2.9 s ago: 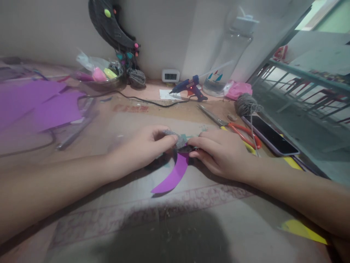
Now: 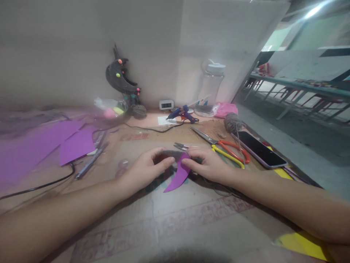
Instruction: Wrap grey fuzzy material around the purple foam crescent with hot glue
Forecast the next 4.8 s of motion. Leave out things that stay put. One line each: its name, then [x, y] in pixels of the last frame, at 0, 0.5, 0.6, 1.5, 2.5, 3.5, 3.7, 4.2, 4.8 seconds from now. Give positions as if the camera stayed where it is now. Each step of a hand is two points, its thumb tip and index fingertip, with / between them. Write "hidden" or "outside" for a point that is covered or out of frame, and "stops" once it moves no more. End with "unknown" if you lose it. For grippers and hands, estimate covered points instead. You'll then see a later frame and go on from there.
purple foam crescent partly wrapped in grey yarn: [182, 165] [183, 160] [183, 160] [183, 147] [185, 156] [179, 148] stops
blue hot glue gun: [181, 113] [181, 113] [181, 113] [181, 113] [192, 99] [209, 163] [207, 164] stops
left hand: [176, 158]/[177, 157] [175, 160]/[175, 159] [177, 160]/[175, 165] [171, 151]/[169, 162] [170, 149]/[167, 160] [167, 147]/[162, 155] stops
right hand: [181, 161]/[193, 169] [185, 155]/[188, 160] [186, 155]/[187, 158] [199, 131]/[197, 130] [187, 107]/[189, 113] [194, 171]/[203, 169] [193, 172]/[203, 170] stops

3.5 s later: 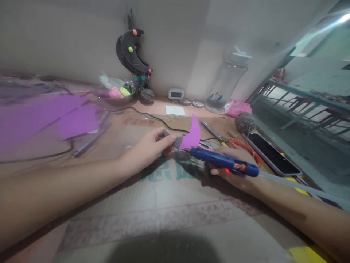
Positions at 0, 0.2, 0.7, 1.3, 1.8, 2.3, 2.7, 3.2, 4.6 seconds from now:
right hand: [205, 167]/[214, 166] [204, 167]/[213, 167] [202, 168]/[211, 166] [202, 169]/[210, 167] [203, 170]/[211, 166] [202, 168]/[211, 166] [203, 166]/[213, 166] [206, 165]/[214, 165] [206, 159]/[219, 163]

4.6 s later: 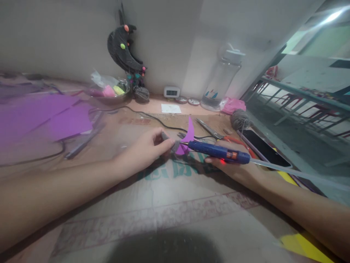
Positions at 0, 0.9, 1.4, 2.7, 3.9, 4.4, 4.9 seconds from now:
purple foam crescent partly wrapped in grey yarn: [185, 144] [187, 141] [187, 141] [186, 144] [192, 149] [186, 128] [186, 128]
blue hot glue gun: [217, 152] [225, 149] [221, 150] [218, 149] [186, 101] [189, 101] [189, 101]
grey yarn strand: hidden hidden hidden hidden [210, 166] [210, 166] [179, 157]
left hand: [175, 140]/[169, 147] [174, 135]/[168, 142] [174, 135]/[167, 144] [176, 137]/[168, 147] [177, 137]/[170, 150] [174, 133]/[171, 138] [172, 132]/[171, 137]
right hand: [202, 156]/[215, 160] [210, 154]/[214, 154] [206, 156]/[214, 157] [204, 155]/[215, 158] [184, 104]/[186, 107] [207, 116]/[203, 123] [183, 165]/[180, 168]

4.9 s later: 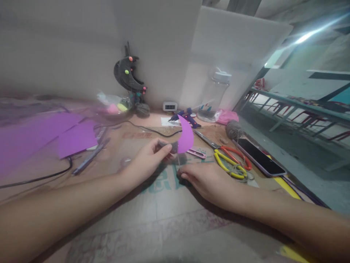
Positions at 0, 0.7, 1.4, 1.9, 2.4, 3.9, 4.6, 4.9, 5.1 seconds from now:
purple foam crescent partly wrapped in grey yarn: [185, 141] [183, 139] [176, 132] [177, 132] [176, 131] [190, 166] [191, 172] [192, 177] [194, 176]
grey yarn strand: [180, 168] [188, 195] [189, 176] [196, 159] hidden [199, 156] [195, 157] [194, 158] [197, 153]
left hand: [172, 145]/[171, 149] [170, 143]/[169, 147] [164, 138]/[163, 143] [164, 138]/[164, 141] [164, 138]/[164, 142] [176, 157]/[176, 150] [178, 161]/[180, 154] [180, 165]/[183, 156] [180, 162]/[182, 155]
right hand: [183, 176]/[182, 179] [192, 214]/[193, 217] [196, 195]/[191, 171] [198, 158]/[197, 158] [199, 236]/[171, 190] [200, 155]/[198, 156] [197, 156]/[194, 158] [196, 157]/[193, 159] [198, 151]/[196, 153]

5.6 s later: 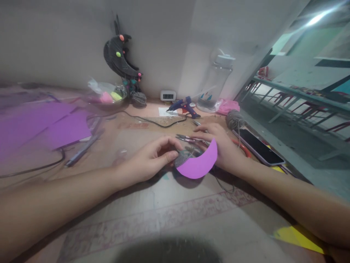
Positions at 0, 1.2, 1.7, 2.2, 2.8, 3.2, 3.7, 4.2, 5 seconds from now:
purple foam crescent partly wrapped in grey yarn: [196, 167] [195, 164] [192, 153] [195, 151] [195, 148] [196, 148] [196, 147] [195, 149] [194, 149]
grey yarn strand: [192, 142] [189, 153] hidden hidden hidden hidden hidden hidden hidden
left hand: [178, 153]/[180, 152] [177, 153]/[181, 152] [174, 145]/[175, 130] [182, 151]/[179, 156] [175, 150]/[175, 155] [178, 149]/[175, 157] [176, 147]/[174, 154] [180, 149]/[175, 158] [180, 152]/[179, 157]
right hand: [196, 145]/[190, 140] [189, 153]/[189, 152] [202, 149]/[193, 162] [191, 152]/[191, 159] [193, 149]/[195, 160] stops

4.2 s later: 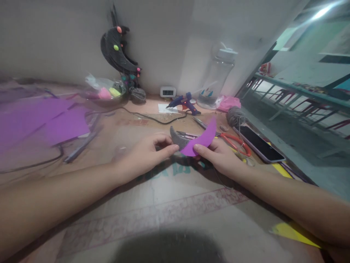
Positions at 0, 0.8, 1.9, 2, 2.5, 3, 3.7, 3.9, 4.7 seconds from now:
purple foam crescent partly wrapped in grey yarn: [195, 146] [194, 146] [195, 147] [194, 148] [195, 149] [195, 149] [194, 157] [194, 156] [195, 164]
grey yarn strand: hidden hidden hidden hidden hidden hidden [195, 143] [193, 143] [191, 150]
left hand: [180, 146]/[175, 154] [180, 148]/[179, 154] [181, 155]/[180, 122] [180, 154]/[181, 126] [178, 156]/[185, 144] [176, 147]/[174, 125] [179, 145]/[180, 153] [179, 144]/[182, 152] [181, 151]/[180, 159]
right hand: [192, 146]/[193, 155] [192, 145]/[195, 155] [192, 146]/[196, 158] [192, 146]/[195, 157] [192, 147]/[196, 159] [192, 147]/[194, 158] [208, 129]/[195, 135] [197, 141]/[191, 136] [188, 150]/[190, 153]

